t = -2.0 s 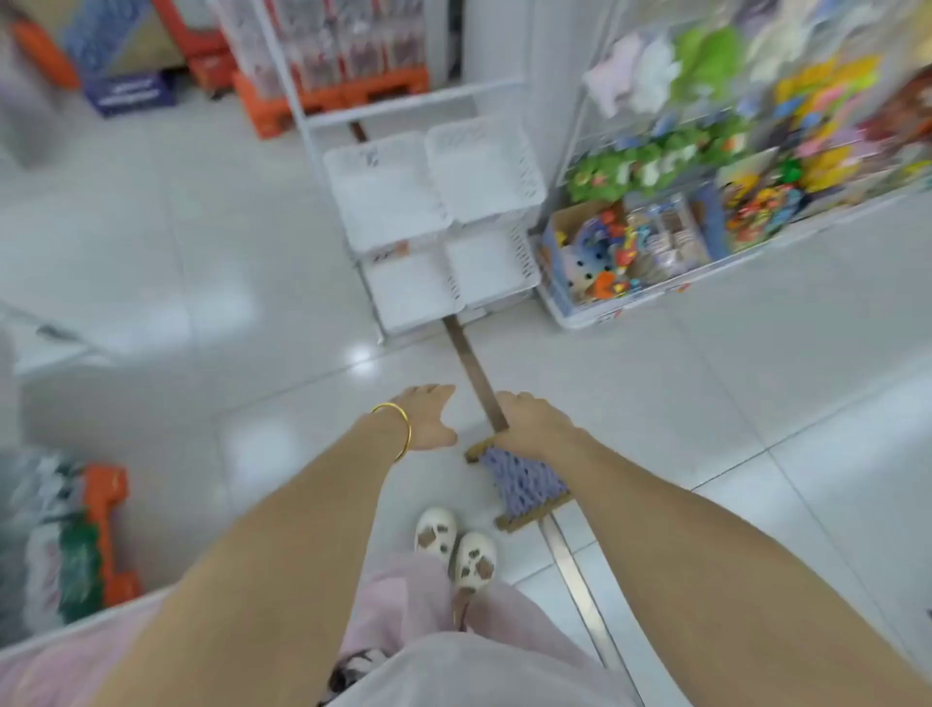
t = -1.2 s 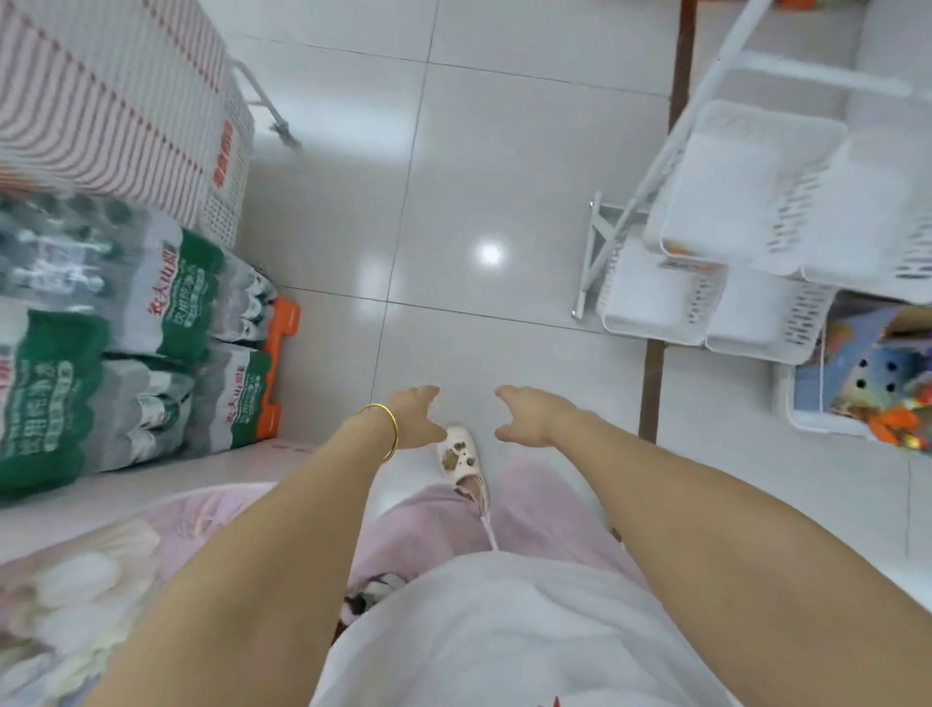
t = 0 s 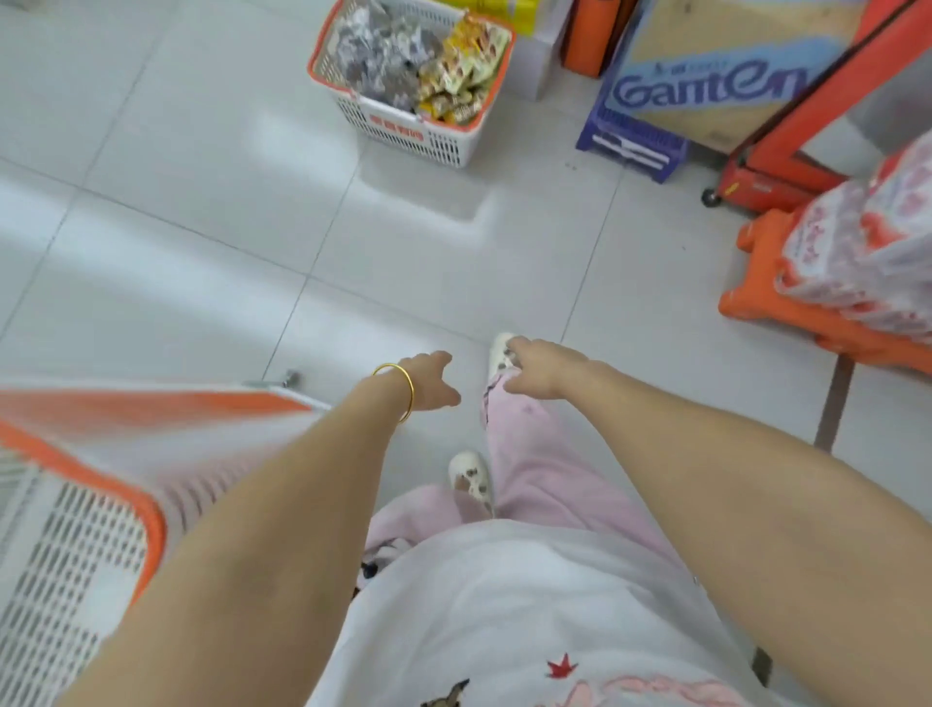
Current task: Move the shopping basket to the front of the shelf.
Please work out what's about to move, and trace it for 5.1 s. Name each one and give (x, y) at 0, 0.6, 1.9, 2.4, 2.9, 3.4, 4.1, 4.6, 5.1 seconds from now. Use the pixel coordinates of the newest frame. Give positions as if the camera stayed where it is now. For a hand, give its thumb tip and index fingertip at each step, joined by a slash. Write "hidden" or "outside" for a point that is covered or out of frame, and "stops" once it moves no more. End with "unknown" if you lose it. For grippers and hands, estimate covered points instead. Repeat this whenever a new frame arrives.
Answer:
white shopping basket with orange handles: (412, 76) (412, 76) (424, 66) (418, 49) (414, 40) (440, 44) (473, 269) (530, 534) outside
left hand: (456, 398)/(446, 355) (377, 34)/(370, 23) (356, 1)/outside (374, 1)/outside outside outside (533, 215)/(536, 204) (609, 561)/(630, 559) outside
right hand: (507, 381)/(510, 350) (428, 33)/(440, 25) (478, 80)/(503, 80) (456, 27)/(453, 30) (440, 6)/(435, 25) (464, 18)/(446, 32) (454, 312)/(442, 302) (502, 646)/(491, 622) outside

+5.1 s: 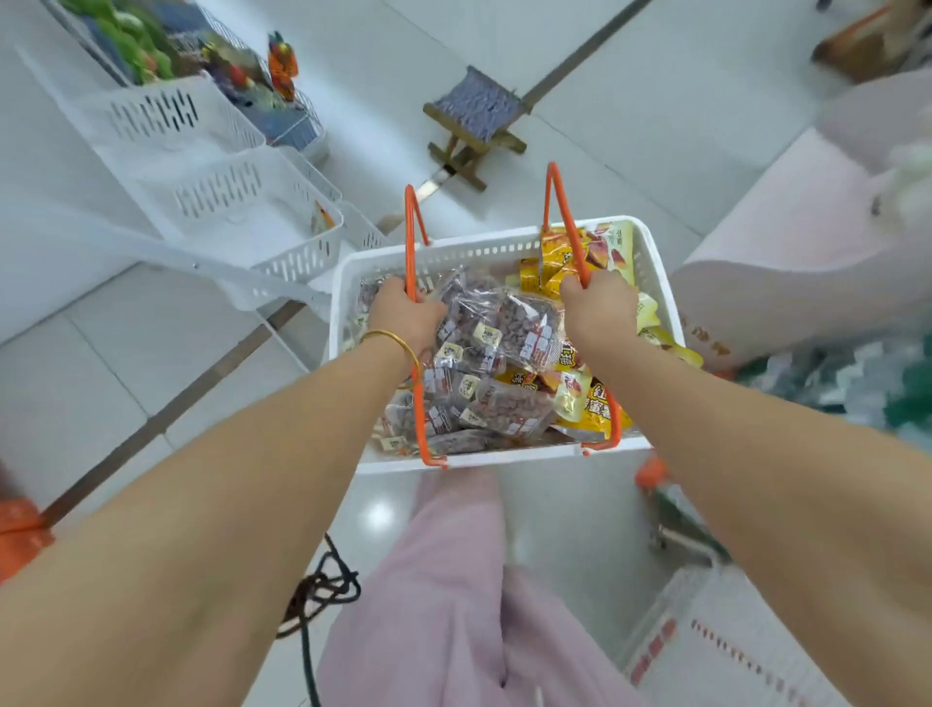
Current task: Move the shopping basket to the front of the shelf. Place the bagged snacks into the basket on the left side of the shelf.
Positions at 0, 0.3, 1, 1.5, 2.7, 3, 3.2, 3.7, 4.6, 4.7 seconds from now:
white shopping basket with orange handles: (504, 346) (515, 198) (436, 47) (391, 78) (392, 150) (392, 158) (391, 153) stops
left hand: (439, 305)/(419, 299) (453, 136)/(438, 125) (393, 5)/outside (387, 45)/(382, 34) (402, 127)/(403, 125) (412, 136)/(412, 142) (410, 134)/(399, 157) (373, 144)/(351, 150) (388, 152)/(370, 164) (385, 155)/(368, 165)
right hand: (575, 276)/(579, 299) (564, 72)/(567, 94) outside outside (345, 85)/(357, 80) (346, 81)/(351, 82) (352, 71)/(326, 68) (357, 135)/(340, 143) (387, 139)/(365, 141) (390, 141)/(364, 149)

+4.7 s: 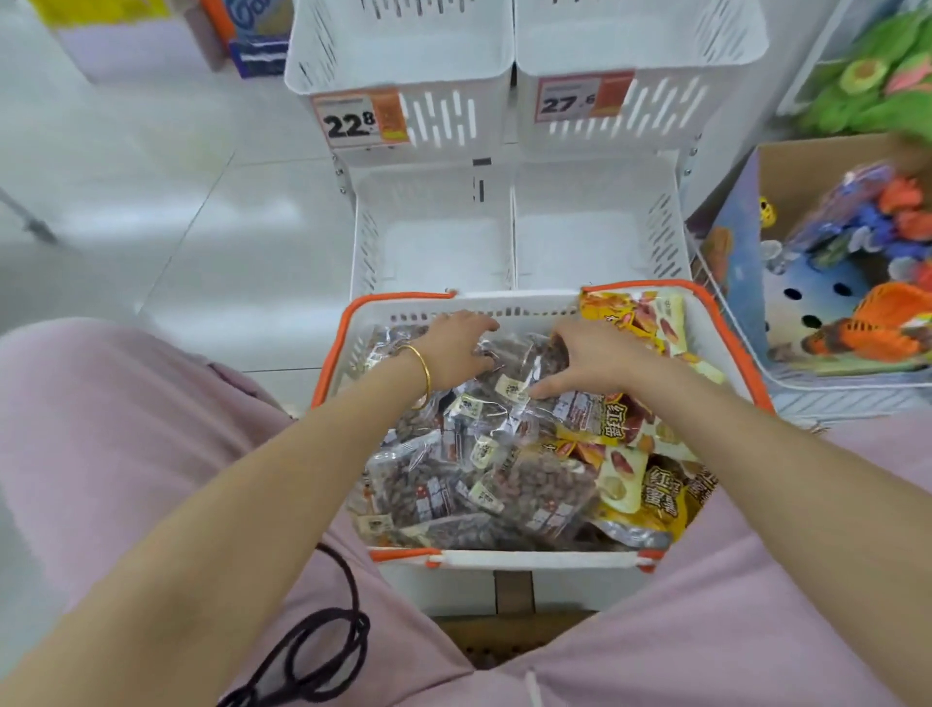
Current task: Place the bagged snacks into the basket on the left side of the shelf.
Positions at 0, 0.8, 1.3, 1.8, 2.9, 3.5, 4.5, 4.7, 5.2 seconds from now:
clear bag of brown snacks: (550, 391) (519, 401) (532, 360) (529, 335) (443, 270) (376, 230) (392, 296) stops
left hand: (495, 357)/(496, 318) (466, 396)/(464, 342) (490, 353)/(488, 343) (489, 361)/(517, 312) (439, 246)/(425, 216) (383, 228)/(379, 191) (362, 280)/(370, 258) (361, 281)/(368, 260) (389, 291)/(399, 288)
right hand: (522, 394)/(555, 351) (503, 390)/(517, 349) (522, 355)/(521, 320) (533, 326)/(541, 309) (470, 271)/(486, 259) (394, 235)/(398, 202) (402, 312)/(408, 294) (405, 307)/(410, 289) (433, 280)/(444, 292)

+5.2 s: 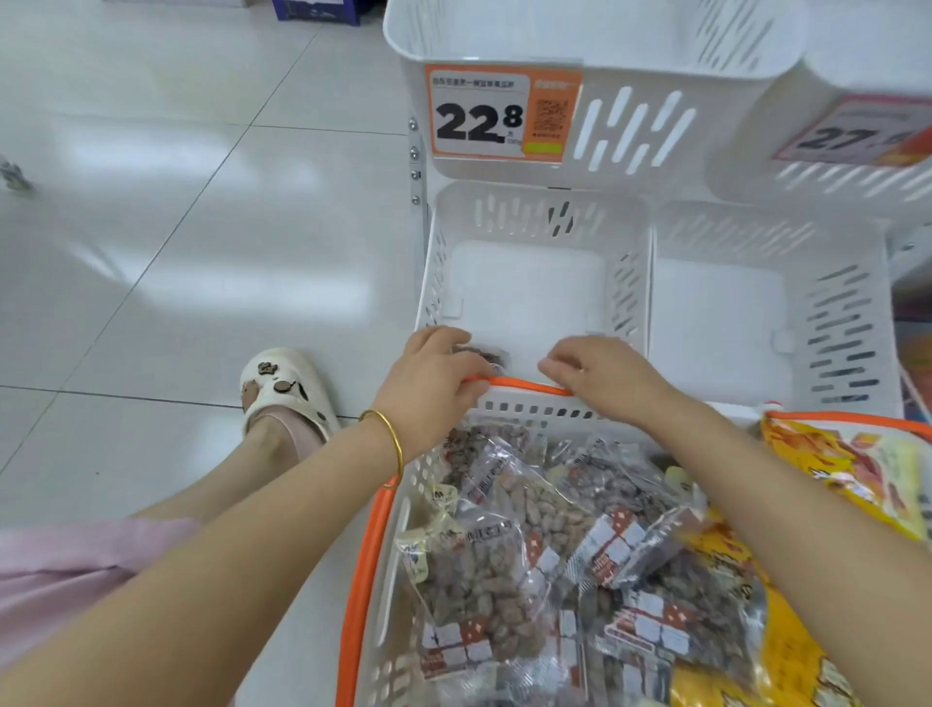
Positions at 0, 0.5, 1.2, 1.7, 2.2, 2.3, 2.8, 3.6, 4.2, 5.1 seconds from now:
white shopping basket with orange handles: (641, 576) (651, 605) (616, 597) stops
clear bag of brown snacks: (626, 518) (626, 518) (602, 550) (698, 505) (627, 479) (607, 449) (526, 295) (475, 333) (467, 348) (472, 342)
clear bag of brown snacks: (532, 518) (532, 518) (532, 518) (524, 529) (543, 474) (541, 437) (517, 286) (471, 319) (465, 328) (476, 325)
clear bag of brown snacks: hidden hidden hidden hidden (615, 553) (615, 553) (615, 553) (615, 553) (615, 553) (589, 531)
left hand: (477, 373)/(488, 365) (420, 421)/(472, 392) (514, 475)/(475, 476) (524, 480)/(515, 468) (609, 386)/(583, 396) (574, 328)/(568, 368) (492, 300)/(470, 206) (441, 355)/(434, 294) (432, 358)/(434, 298) (497, 477)/(508, 433)
right hand: (539, 361)/(548, 377) (542, 427)/(541, 419) (587, 515)/(598, 478) (725, 482)/(763, 485) (655, 446)/(634, 409) (646, 420)/(635, 390) (533, 302)/(540, 256) (502, 343)/(482, 309) (489, 343)/(473, 313) (586, 514)/(598, 502)

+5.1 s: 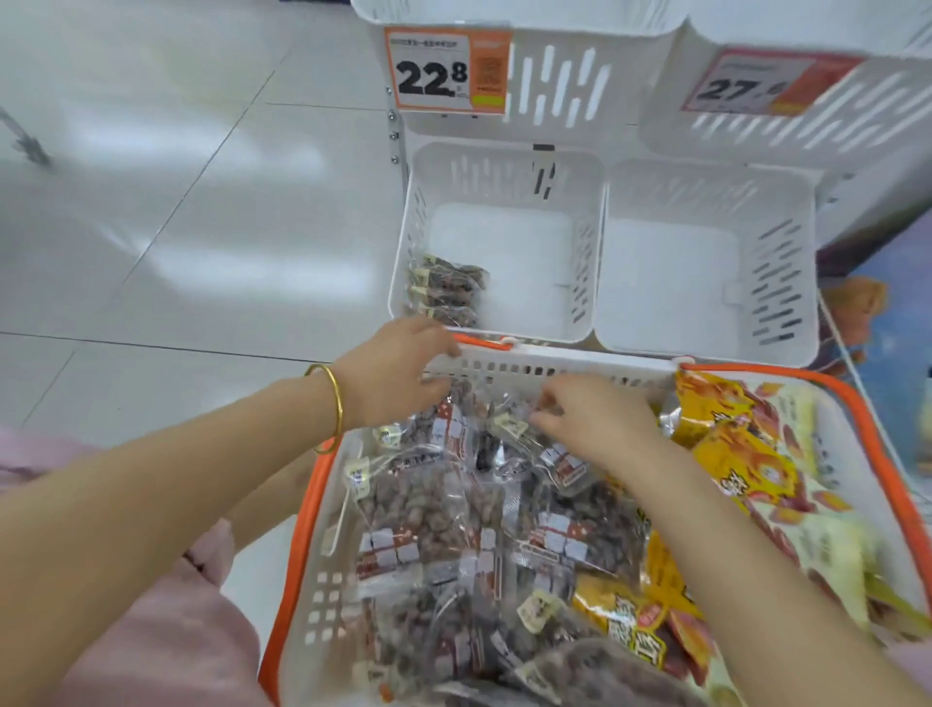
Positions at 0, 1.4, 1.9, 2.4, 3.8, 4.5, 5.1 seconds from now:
clear bag of brown snacks: (539, 442) (579, 384) (549, 350) (511, 227) (452, 256) stops
clear bag of brown snacks: (434, 423) (485, 392) (496, 354) (516, 219) (455, 234) stops
left hand: (449, 374)/(461, 343) (507, 325)/(499, 328) (548, 308)/(507, 307) (456, 245)/(422, 181) (428, 282)/(416, 237) (425, 282)/(415, 237) (440, 303)/(440, 250)
right hand: (525, 411)/(538, 405) (596, 356)/(624, 362) (568, 334)/(577, 298) (521, 228)/(534, 195) (454, 253)/(467, 220) (451, 244)/(447, 233) (506, 297)/(487, 272)

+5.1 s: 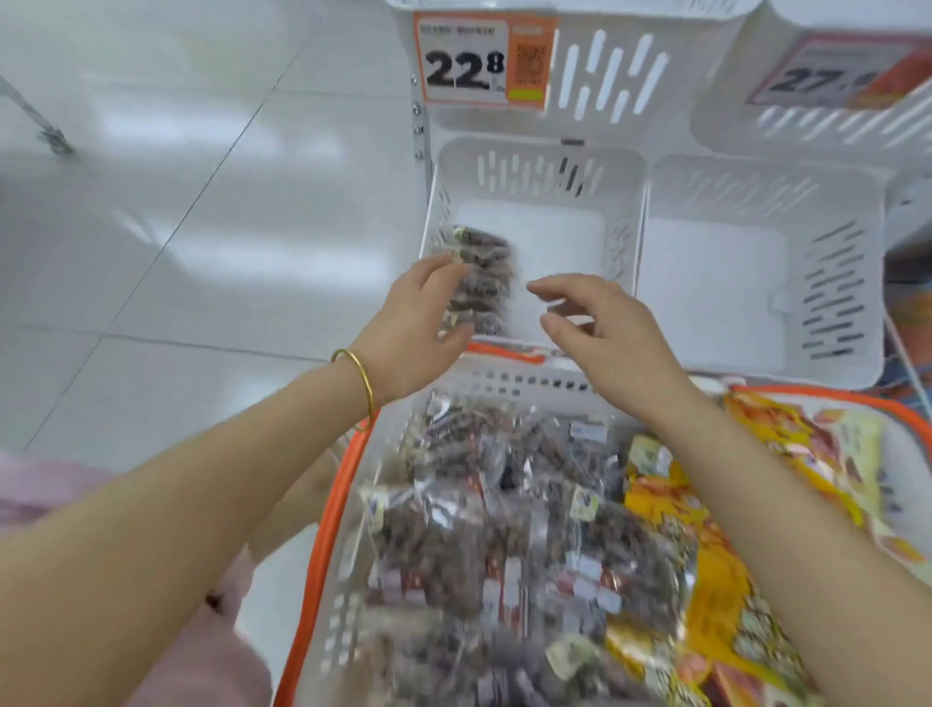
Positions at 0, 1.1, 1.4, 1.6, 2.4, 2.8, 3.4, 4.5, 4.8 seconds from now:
clear bag of brown snacks: (561, 452) (661, 388) (654, 391) (577, 435) (574, 395) (576, 331) (560, 311) (584, 316) (560, 231)
clear bag of brown snacks: (459, 452) (491, 454) (489, 425) (507, 450) (539, 428) (558, 341) (612, 351) (573, 332) (555, 242)
left hand: (467, 317)/(468, 258) (490, 418)/(496, 417) (494, 378)/(475, 380) (538, 351)/(511, 387) (561, 390)/(568, 306) (544, 349)/(537, 257) (538, 283)/(550, 291) (555, 336)/(518, 285) (513, 258)/(500, 211)
right hand: (541, 313)/(520, 285) (713, 372)/(720, 375) (725, 387)/(714, 374) (631, 409)/(642, 396) (571, 405)/(572, 313) (588, 347)/(587, 304) (645, 344)/(628, 293) (605, 307)/(603, 281) (585, 249)/(596, 209)

